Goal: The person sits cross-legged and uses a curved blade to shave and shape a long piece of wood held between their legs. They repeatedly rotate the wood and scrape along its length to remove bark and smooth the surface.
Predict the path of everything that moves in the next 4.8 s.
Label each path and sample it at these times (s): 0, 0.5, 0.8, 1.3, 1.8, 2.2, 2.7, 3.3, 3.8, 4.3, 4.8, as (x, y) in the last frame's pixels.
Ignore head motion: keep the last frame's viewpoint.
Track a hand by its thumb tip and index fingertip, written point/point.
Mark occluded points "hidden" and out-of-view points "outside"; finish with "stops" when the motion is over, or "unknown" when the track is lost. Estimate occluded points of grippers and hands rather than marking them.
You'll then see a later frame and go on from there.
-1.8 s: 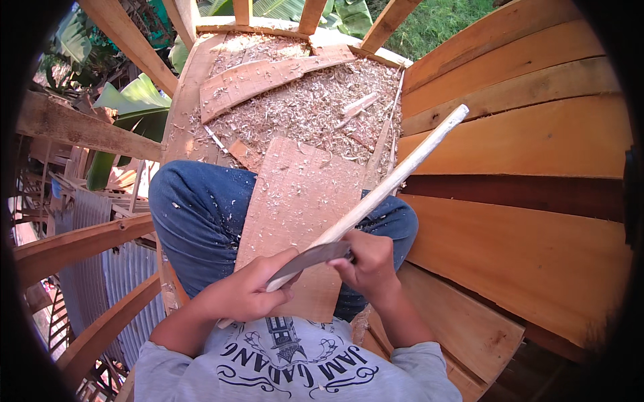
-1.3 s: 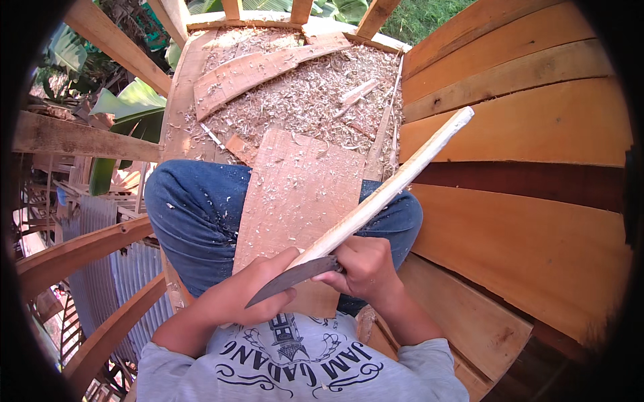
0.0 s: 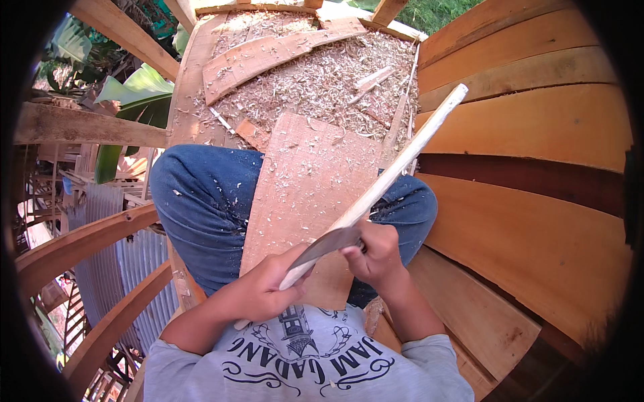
long pale wooden stick: (368, 199) (382, 210) (347, 190) (374, 191) (372, 191) (336, 184) (350, 191) (358, 197) (349, 207) (347, 203) (348, 194)
curved knife with wooden handle: (338, 239) (447, 164) (384, 165) (371, 205) (450, 154) (382, 184) (332, 226) (413, 161) (388, 176) (385, 176) (387, 170)
left hand: (303, 289)/(307, 274) (303, 296)/(309, 281) (297, 287)/(302, 271) (294, 288)/(301, 269) (286, 299)/(293, 275) (282, 284)/(296, 260) (283, 288)/(295, 264) (285, 290)/(292, 265) (290, 296)/(301, 267) (300, 296)/(305, 271) (301, 298)/(305, 270)
right hand: (336, 244)/(348, 237) (390, 182)/(397, 188) (384, 184)/(391, 192) (358, 215)/(366, 209) (434, 165)/(419, 180) (367, 220)/(386, 215) (365, 225)/(377, 213) (405, 193)/(405, 189) (374, 210)/(385, 199) (385, 204)/(396, 189) (387, 195)/(396, 184)

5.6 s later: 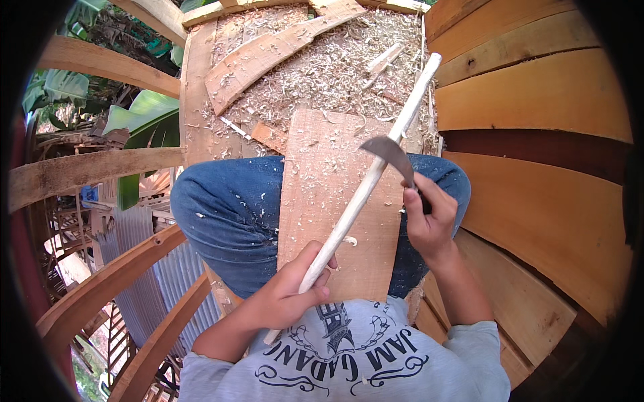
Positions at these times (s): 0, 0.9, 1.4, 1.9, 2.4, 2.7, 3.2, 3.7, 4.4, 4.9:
long pale wooden stick: (361, 194) (349, 197) (351, 195) (357, 186) (361, 182) (350, 187) (349, 189) (330, 178) (324, 168) (328, 170)
curved knife with wooden handle: (396, 158) (394, 137) (390, 147) (383, 161) (353, 200) (334, 223) (366, 175) (377, 157) (346, 194) (330, 205)
left hand: (334, 292)/(336, 263) (328, 291)/(337, 262) (330, 294)/(330, 264) (332, 288)/(334, 260) (336, 292)/(336, 263) (322, 296)/(326, 268) (312, 304)/(318, 277) (275, 283)/(287, 258) (257, 259)/(258, 254) (261, 260)/(255, 256)
right hand: (402, 189)/(408, 182) (391, 190)/(393, 183) (397, 176)/(402, 171) (391, 182)/(394, 180) (374, 210)/(383, 202) (389, 175)/(394, 169) (390, 191)/(396, 184) (395, 190)/(405, 178) (365, 240)/(366, 211) (371, 232)/(363, 206)

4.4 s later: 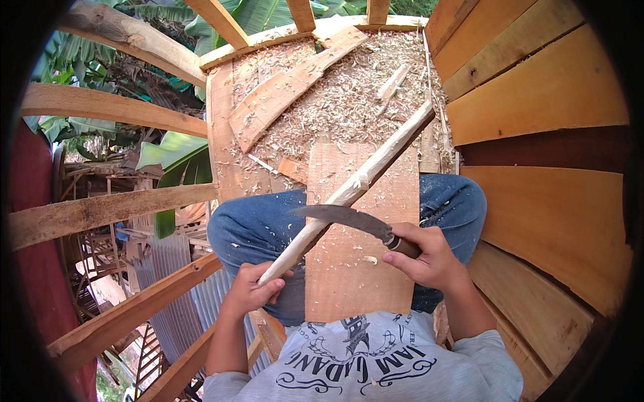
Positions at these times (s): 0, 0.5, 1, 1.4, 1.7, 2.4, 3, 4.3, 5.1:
long pale wooden stick: (344, 197) (349, 198) (349, 198) (359, 203) (353, 195) (354, 195) (334, 175) (386, 205) (375, 193)
curved knife with wooden handle: (362, 221) (347, 232) (336, 237) (476, 138) (369, 212) (458, 152) (346, 209) (448, 149) (359, 249)
left hand: (286, 281)/(288, 276) (290, 282)/(285, 279) (289, 282)/(284, 279) (289, 281)/(284, 278) (288, 280)/(284, 277) (295, 277)/(289, 274) (290, 283)/(305, 284) (319, 319)/(319, 302) (315, 314)/(316, 297)
right hand: (381, 261)/(381, 235) (385, 254)/(378, 231) (383, 245)/(378, 237) (454, 202)/(439, 191) (384, 258)/(387, 240) (441, 194)/(446, 191) (359, 235)/(373, 223) (440, 181)/(465, 198) (385, 241)/(424, 236)

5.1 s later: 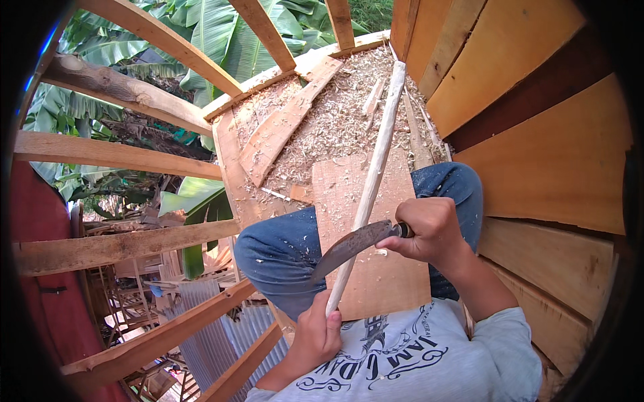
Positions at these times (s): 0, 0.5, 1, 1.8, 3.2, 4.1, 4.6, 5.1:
long pale wooden stick: (369, 191) (370, 185) (370, 193) (370, 187) (366, 187) (361, 192) (358, 196) (339, 185)
curved knife with wooden handle: (362, 238) (362, 233) (387, 172) (390, 159) (389, 164) (352, 250) (399, 152) (359, 209)
left hand: (336, 306)/(336, 292) (338, 306)/(337, 291) (339, 302)/(338, 288) (340, 301)/(340, 290) (335, 299)/(337, 292) (329, 298)/(333, 294) (329, 306)/(332, 301) (317, 295)/(323, 291)
right hand: (381, 225)/(419, 217) (379, 221)/(413, 212) (389, 203)/(424, 197) (392, 190)/(421, 190) (382, 202)/(405, 198) (370, 232)/(395, 221) (407, 163)/(407, 181) (369, 222)/(393, 217)

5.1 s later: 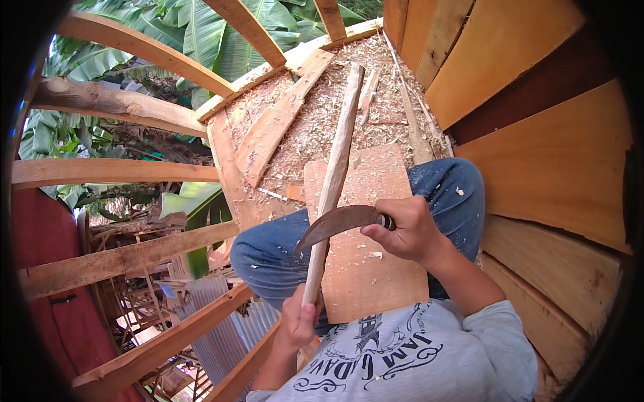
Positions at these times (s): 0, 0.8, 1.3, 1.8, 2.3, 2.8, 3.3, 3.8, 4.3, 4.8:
long pale wooden stick: (331, 189) (323, 193) (319, 199) (321, 198) (315, 194) (317, 196) (316, 194) stops
curved knife with wooden handle: (349, 217) (332, 210) (320, 217) (328, 170) (311, 206) (318, 182) (314, 183) (306, 233) (298, 256) (297, 234)
left hand: (311, 304)/(319, 296) (308, 298)/(310, 286) (309, 293)/(309, 280) (308, 293)/(312, 282) stops
right hand: (359, 232)/(387, 223) (342, 226)/(380, 214) (324, 227)/(368, 208) (332, 167)/(379, 160) (318, 218)/(363, 200) (321, 193)/(368, 171) (315, 202)/(357, 191) (316, 229)/(348, 211) (310, 235)/(340, 218) (305, 224)/(335, 211)

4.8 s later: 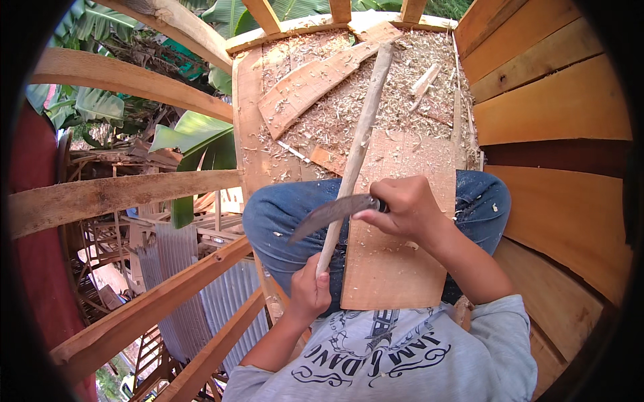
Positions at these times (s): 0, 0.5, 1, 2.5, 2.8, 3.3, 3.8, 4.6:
long pale wooden stick: (354, 163) (354, 164) (348, 162) (342, 158) stops
curved knife with wooden handle: (342, 207) (373, 142) (368, 136) (326, 226) (326, 228) (333, 199) (355, 150) (342, 183)
right hand: (360, 198)/(389, 191) (377, 167)/(406, 169) (372, 168)/(397, 168) (351, 201)/(375, 191) (352, 194)/(378, 189) (355, 191)/(380, 187) (365, 173)/(384, 177) (366, 163)/(376, 170)

